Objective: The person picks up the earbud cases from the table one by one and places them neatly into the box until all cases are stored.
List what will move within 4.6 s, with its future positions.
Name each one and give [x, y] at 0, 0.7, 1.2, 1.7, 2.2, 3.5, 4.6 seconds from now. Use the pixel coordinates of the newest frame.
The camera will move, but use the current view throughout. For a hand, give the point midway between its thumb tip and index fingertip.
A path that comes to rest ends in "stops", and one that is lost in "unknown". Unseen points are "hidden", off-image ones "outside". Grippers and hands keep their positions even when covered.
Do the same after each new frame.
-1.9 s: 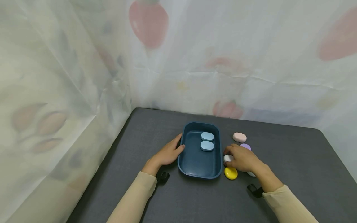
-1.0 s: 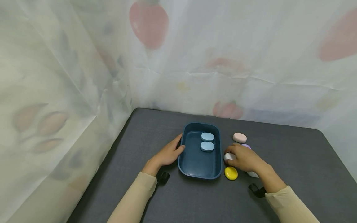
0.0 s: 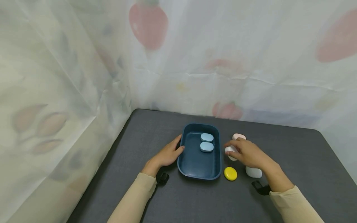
white oval earbud case: [231, 153] [232, 149] [232, 147] [231, 146] [228, 145] [217, 145] [214, 147]
right hand: [223, 151] [226, 148] [227, 148] [228, 146] [226, 146] [212, 146] [209, 149]

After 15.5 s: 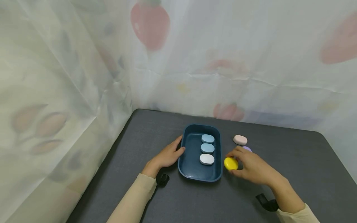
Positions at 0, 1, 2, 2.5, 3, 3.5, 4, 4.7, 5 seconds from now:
yellow round earbud case: [231, 164] [222, 161] [214, 162] [212, 165] [210, 167] [208, 169] stops
right hand: [225, 167] [216, 164] [207, 165] [205, 168] [203, 170] [202, 172] stops

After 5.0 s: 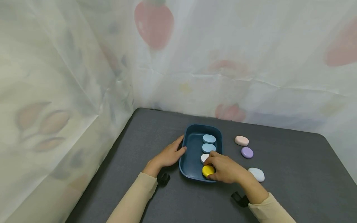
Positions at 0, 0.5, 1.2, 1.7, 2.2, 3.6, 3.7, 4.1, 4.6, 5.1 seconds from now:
right hand: [202, 173] [201, 175] [202, 175] [201, 174] [203, 171] [213, 165] [214, 165] [219, 164] [227, 165] [232, 166]

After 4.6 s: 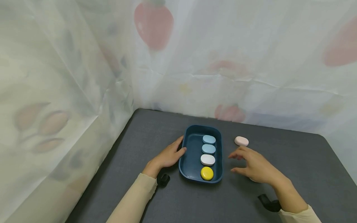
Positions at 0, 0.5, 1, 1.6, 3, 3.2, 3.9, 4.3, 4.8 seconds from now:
pale blue-white rounded earbud case: [256, 176] [256, 176] [256, 176] [256, 176] [256, 175] [256, 175] [255, 172] [253, 169] [249, 163]
right hand: [227, 166] [232, 167] [237, 170] [242, 175] [248, 178] [248, 178] [247, 175] [245, 171] [241, 164]

